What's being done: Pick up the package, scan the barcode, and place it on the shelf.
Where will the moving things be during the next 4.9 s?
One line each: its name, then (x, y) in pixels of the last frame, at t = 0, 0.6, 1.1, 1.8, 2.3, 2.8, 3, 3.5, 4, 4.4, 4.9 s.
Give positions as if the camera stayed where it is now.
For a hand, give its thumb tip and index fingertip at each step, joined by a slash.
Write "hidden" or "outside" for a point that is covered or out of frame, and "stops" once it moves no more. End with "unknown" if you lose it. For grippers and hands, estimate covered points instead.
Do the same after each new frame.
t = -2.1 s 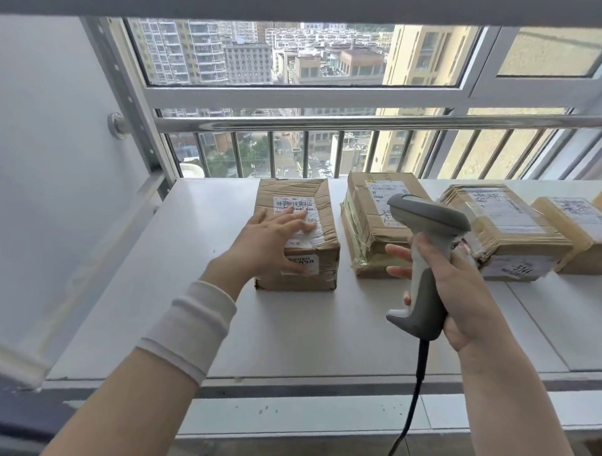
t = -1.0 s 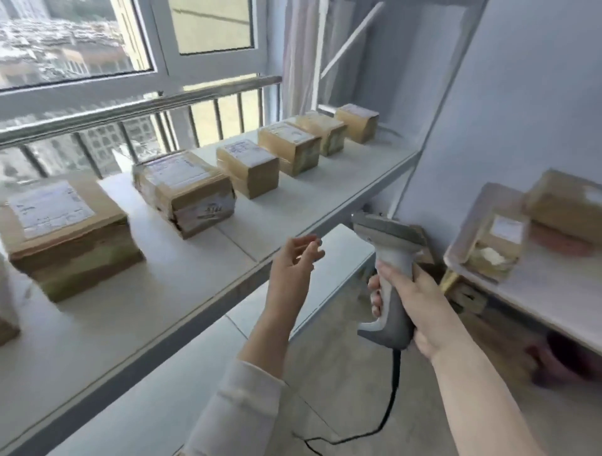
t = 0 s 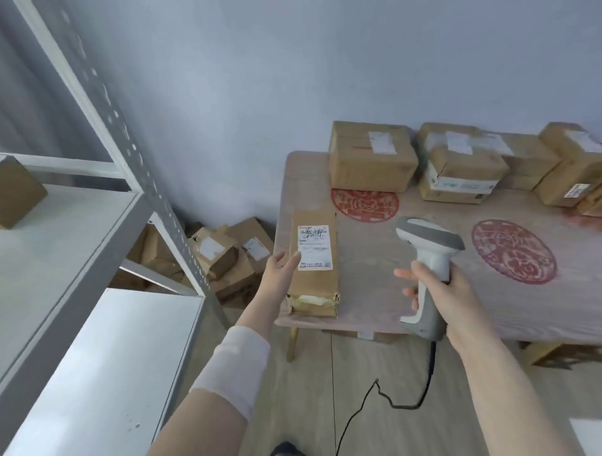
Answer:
grey handheld barcode scanner: (430, 275) (362, 258) (368, 246) (517, 183) (534, 188) (539, 191) (531, 186) (425, 274) outside hidden hidden
long brown box with scribbled label: (314, 261) (312, 259) (324, 247) (411, 194) (429, 187) (435, 186) (415, 189) (343, 280) hidden hidden hidden
left hand: (298, 250)/(282, 250) (296, 247)/(302, 258) (312, 241)/(307, 252) (418, 198)/(382, 189) (432, 194)/(398, 179) (438, 192)/(401, 177) (418, 195)/(384, 189) (339, 312)/(315, 291) unknown
right hand: (411, 261)/(411, 258) (341, 261)/(351, 259) (348, 253)/(357, 246) (500, 178)/(495, 193) (509, 181)/(517, 200) (515, 183)/(517, 201) (508, 181)/(501, 184) (397, 292)/(394, 275) outside unknown

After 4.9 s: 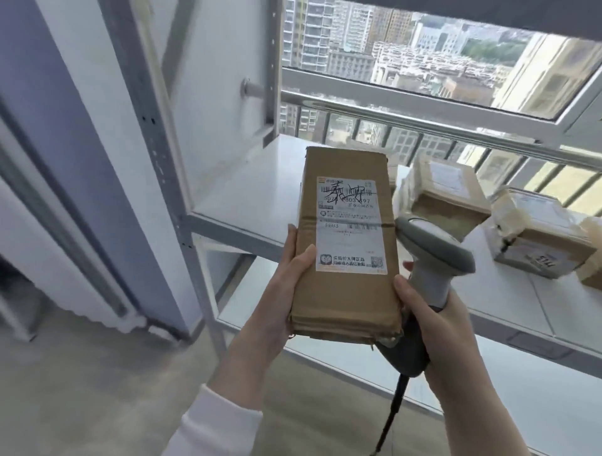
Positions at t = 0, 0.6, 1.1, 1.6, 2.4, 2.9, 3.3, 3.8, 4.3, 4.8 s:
grey handheld barcode scanner: (426, 287) (309, 211) (304, 200) (313, 182) (334, 175) (371, 212) outside hidden hidden hidden
long brown box with scribbled label: (346, 244) (257, 192) (258, 176) (257, 172) (282, 150) (269, 130) hidden hidden hidden hidden
left hand: (316, 249)/(308, 229) (243, 186)/(255, 187) (251, 165)/(262, 167) (263, 207)/(283, 167) (286, 176)/(302, 145) (329, 156)/(341, 135) (578, 312)/(591, 305) outside unknown
right hand: (399, 285)/(398, 263) (286, 198)/(293, 201) (284, 182)/(293, 191) (296, 163)/(300, 173) (322, 162)/(321, 165) (360, 196)/(361, 204) outside unknown

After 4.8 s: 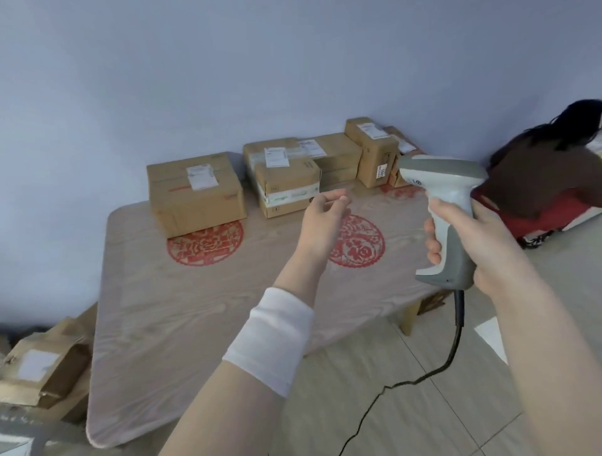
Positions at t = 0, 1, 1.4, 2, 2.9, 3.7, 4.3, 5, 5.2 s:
grey handheld barcode scanner: (449, 219) (469, 122) (468, 141) (469, 153) (512, 143) (524, 135) (521, 127) (404, 86) (292, 47)
red-printed cardboard box labelled 4068: (400, 155) (400, 155) (399, 152) (391, 158) (435, 159) (424, 143) (405, 139) (287, 69) (134, 26)
left hand: (345, 197)/(348, 196) (408, 136)/(406, 138) (414, 153)/(399, 170) (399, 158)/(388, 169) (438, 175)/(422, 175) (438, 172)/(416, 169) (425, 168)/(410, 171) (338, 125)/(322, 118) (172, 85)/(142, 90)
right hand: (426, 199)/(429, 205) (456, 117)/(460, 121) (458, 139)/(461, 141) (459, 150)/(460, 153) (500, 136)/(504, 146) (509, 129)/(518, 142) (509, 120)/(504, 126) (393, 91)/(379, 89) (263, 35)/(262, 38)

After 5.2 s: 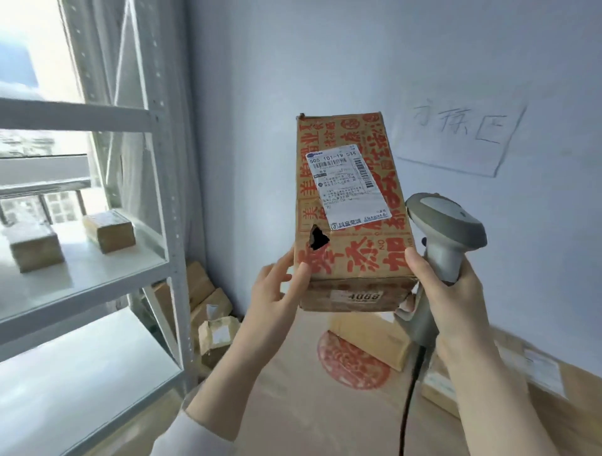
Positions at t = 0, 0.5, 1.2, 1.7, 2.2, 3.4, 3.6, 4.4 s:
grey handheld barcode scanner: (440, 265) (252, 137) (92, 25) (85, 53) (111, 69) (110, 84) (109, 85) (138, 90)
red-printed cardboard box labelled 4068: (353, 211) (171, 107) outside (16, 57) (11, 55) (42, 72) (42, 72) outside
left hand: (307, 255)/(316, 245) (147, 147)/(152, 134) outside outside (35, 52)/outside (53, 68)/(38, 37) (52, 68)/(38, 37) (111, 35)/(90, 1)
right hand: (410, 249)/(419, 248) (230, 117)/(237, 122) outside/(68, 8) (46, 11)/(62, 42) (77, 28)/(90, 57) (90, 54)/(86, 71) (92, 56)/(86, 73) (118, 64)/(122, 80)

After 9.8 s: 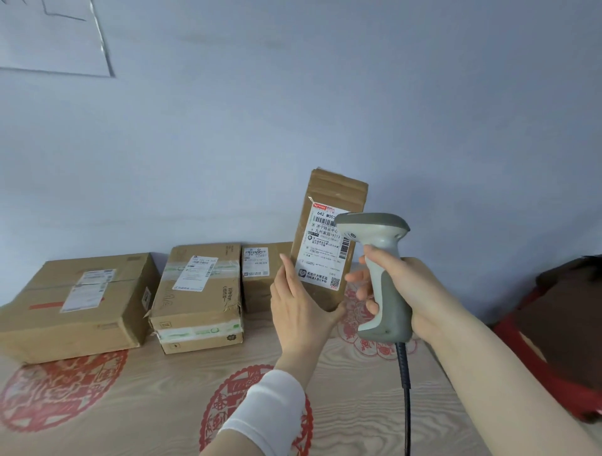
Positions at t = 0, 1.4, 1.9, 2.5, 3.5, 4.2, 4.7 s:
grey handheld barcode scanner: (383, 275) (65, 159) hidden hidden hidden hidden hidden
narrow brown box labelled 6085: (325, 241) outside hidden hidden hidden hidden hidden
left hand: (343, 304)/(280, 255) outside unknown
right hand: (358, 246)/(354, 266) outside/(15, 137) unknown

